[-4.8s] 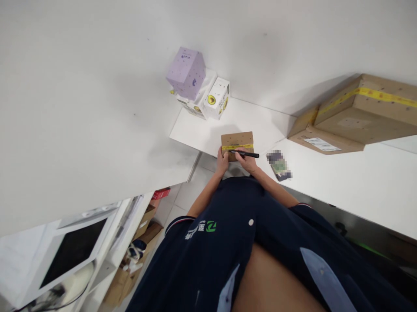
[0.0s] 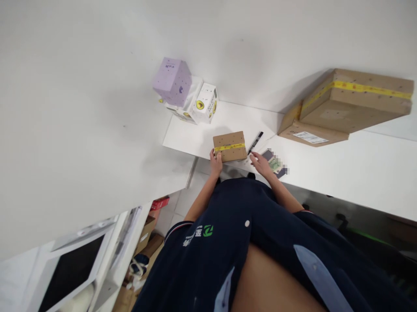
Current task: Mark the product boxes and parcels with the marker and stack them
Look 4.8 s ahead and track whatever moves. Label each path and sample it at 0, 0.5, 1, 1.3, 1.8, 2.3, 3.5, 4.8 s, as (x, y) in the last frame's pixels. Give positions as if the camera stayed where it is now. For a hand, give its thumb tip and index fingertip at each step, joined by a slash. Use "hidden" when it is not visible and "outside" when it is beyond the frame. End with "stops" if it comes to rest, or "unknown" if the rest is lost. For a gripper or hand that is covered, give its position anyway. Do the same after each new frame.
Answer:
small brown parcel with yellow tape: (230, 146) (237, 124) (256, 111) (258, 112) (268, 112) stops
black marker: (255, 143) (255, 143) (255, 143) (255, 143) (255, 143) (257, 140) (245, 150) (250, 153)
small white Super Meal avocado box: (206, 102) (206, 102) (206, 102) (206, 102) (206, 102) (207, 102) (226, 144) (225, 146)
left hand: (219, 151)/(214, 147) (226, 131)/(223, 129) unknown
right hand: (250, 157)/(250, 154) (237, 138)/(240, 123) (238, 128)/(239, 114) (240, 128)/(240, 114) (251, 125)/(256, 113) (248, 148)/(255, 145) (241, 158)/(242, 158) (244, 157)/(244, 158)

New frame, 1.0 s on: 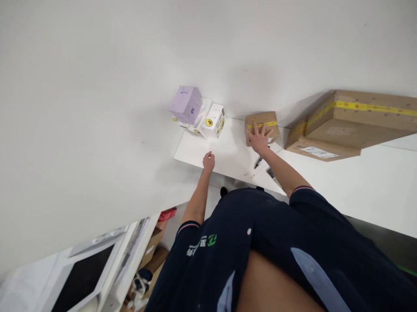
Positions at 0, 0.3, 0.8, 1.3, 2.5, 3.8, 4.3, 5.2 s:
small brown parcel with yellow tape: (262, 127) (264, 127) (274, 127) stops
black marker: (258, 162) (258, 162) (258, 162) (263, 155) (251, 165) (255, 168) (253, 167) (250, 156)
small white Super Meal avocado box: (214, 120) (214, 120) (215, 119) (216, 119) (233, 157) (232, 159) (238, 163) (238, 163)
right hand: (245, 142)/(246, 129) (247, 142)/(247, 129) (257, 139)/(262, 128) (256, 161)/(262, 158) (248, 171)/(249, 171) (252, 170)/(251, 171) (246, 167)/(249, 166) (247, 158)/(250, 158)

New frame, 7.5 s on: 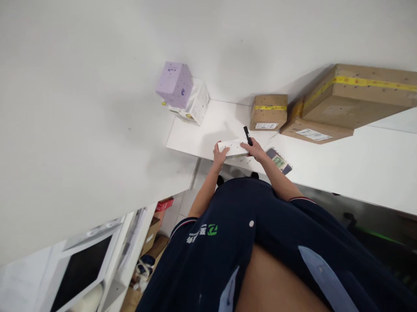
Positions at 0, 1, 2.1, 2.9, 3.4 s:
black marker: (249, 139) (249, 140) (241, 146) (254, 151) (248, 144)
right hand: (240, 144)/(245, 142) (238, 136)/(238, 138) (229, 147)/(232, 148) (251, 155)/(253, 157) (267, 156)/(276, 149)

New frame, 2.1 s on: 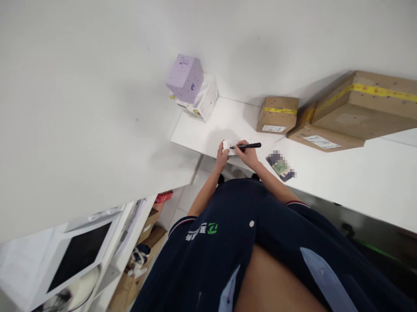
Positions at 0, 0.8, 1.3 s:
black marker: (246, 146) (258, 153) (253, 146)
right hand: (234, 147)/(237, 148) (254, 157)/(256, 159) (270, 159)/(281, 153)

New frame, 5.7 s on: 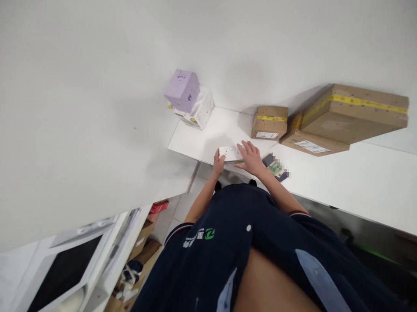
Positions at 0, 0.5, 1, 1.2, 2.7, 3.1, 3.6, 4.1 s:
black marker: hidden (244, 158) (244, 158) (244, 158) (247, 153) (269, 154) (247, 159) (249, 155)
small white Super Meal avocado box: (233, 154) (234, 152) (241, 119) (254, 107) (280, 101) stops
purple box: (182, 90) (182, 90) (182, 90) (182, 90) (227, 158) (231, 158) stops
left hand: (225, 153)/(221, 146) (218, 155)/(215, 150) (208, 157)/(202, 154) (197, 149)/(190, 147) (228, 171)/(216, 157) (227, 171)/(219, 154) (233, 162)/(219, 152) (233, 162)/(221, 153)
right hand: (235, 163)/(237, 146) (233, 157)/(231, 145) (243, 125)/(254, 115) (258, 118)/(269, 108) (248, 161)/(250, 159) (257, 155)/(259, 156) (238, 156)/(237, 153) (238, 152)/(238, 152)

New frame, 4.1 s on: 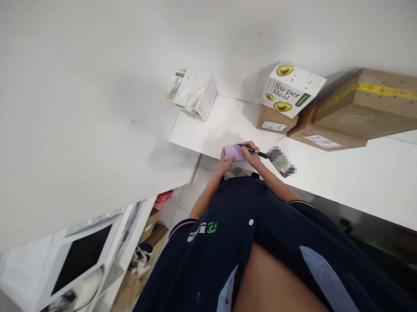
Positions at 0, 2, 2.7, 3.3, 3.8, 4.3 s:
black marker: (254, 152) (272, 154) (251, 157) (252, 154) (261, 151) (257, 143)
right hand: (241, 146)/(242, 146) (263, 144)/(263, 143) (241, 150)/(241, 150) (243, 148)/(243, 148) (259, 153)/(261, 155) (275, 165)/(286, 156)

